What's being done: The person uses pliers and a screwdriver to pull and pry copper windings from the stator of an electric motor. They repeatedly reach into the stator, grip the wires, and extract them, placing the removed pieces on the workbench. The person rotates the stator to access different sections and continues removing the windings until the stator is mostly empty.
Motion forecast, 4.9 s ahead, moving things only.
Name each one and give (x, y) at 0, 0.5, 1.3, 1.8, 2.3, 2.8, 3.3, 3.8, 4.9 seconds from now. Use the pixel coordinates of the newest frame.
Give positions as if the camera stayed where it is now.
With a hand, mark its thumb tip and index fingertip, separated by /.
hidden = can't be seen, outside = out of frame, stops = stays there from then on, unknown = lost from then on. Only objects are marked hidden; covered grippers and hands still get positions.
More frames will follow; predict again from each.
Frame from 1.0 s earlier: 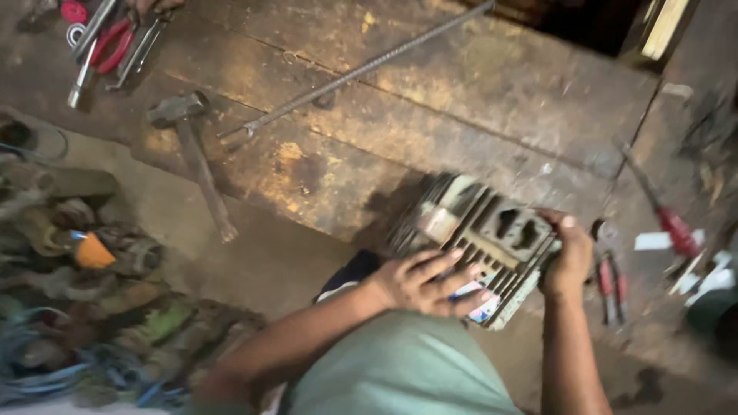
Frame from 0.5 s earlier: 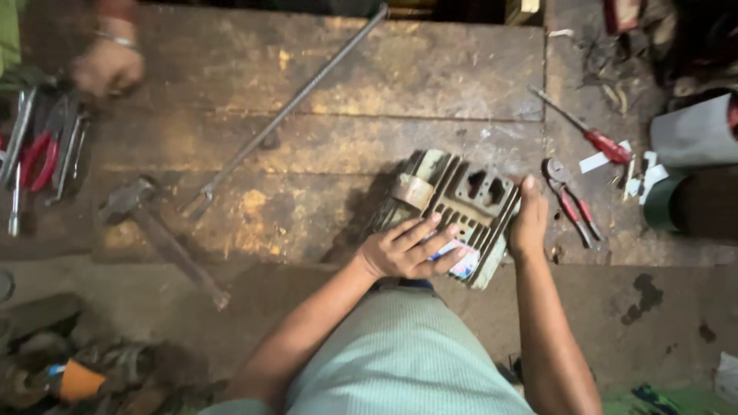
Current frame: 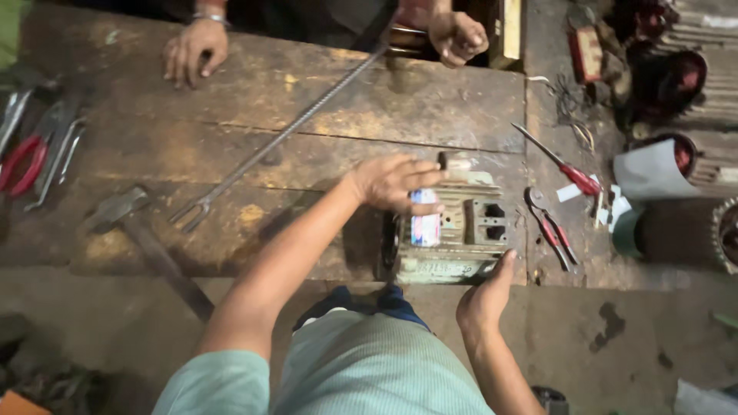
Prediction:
green finned motor stator housing: (450, 225) (426, 211) stops
long forked steel rod: (283, 136) (283, 136) (281, 144) (473, 234) (486, 248) (493, 237) (492, 240) (500, 223) hidden
left hand: (420, 195)/(443, 206) (256, 176)/(242, 165) (279, 151)/(264, 162) (490, 275)/(459, 262) (371, 111)/(389, 94) (188, 115)/(228, 93) (269, 145)/(279, 103) (259, 201)/(280, 167) (366, 189)/(374, 177)
right hand: (512, 256)/(495, 238) (572, 279)/(535, 250) (470, 284)/(478, 266) (565, 274)/(602, 256) (535, 312)/(537, 308) (545, 295)/(547, 293) (535, 290)/(534, 286) (539, 282)/(537, 281) unknown

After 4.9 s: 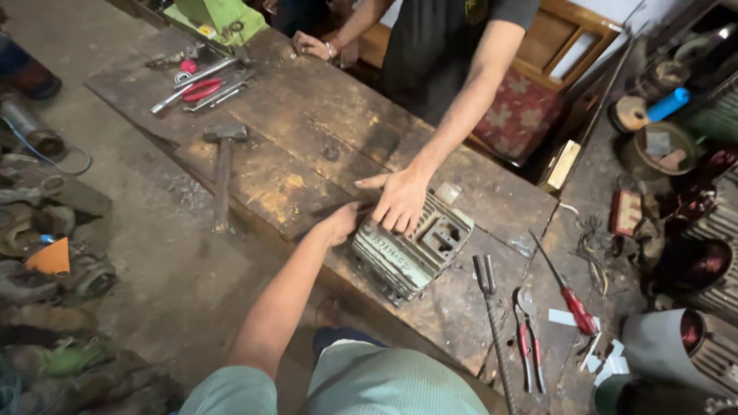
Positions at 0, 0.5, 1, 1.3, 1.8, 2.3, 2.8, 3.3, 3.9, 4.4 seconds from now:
long forked steel rod: hidden (483, 366) (473, 347) (478, 319) (491, 299) (457, 310) (483, 297) (473, 295) (473, 295) (465, 295)
sledge hammer with wooden handle: (223, 168) (223, 168) (223, 168) (223, 168) (223, 168) (223, 168) (223, 168) (230, 173) (553, 410) outside
left hand: (379, 204)/(391, 204) (342, 177)/(355, 235) (411, 184)/(433, 196) (394, 179)/(417, 188) (388, 180)/(404, 186) (390, 187)/(391, 184) (289, 168)/(277, 159) (243, 218)/(237, 219) (408, 372)/(414, 344) (510, 345)/(525, 336)

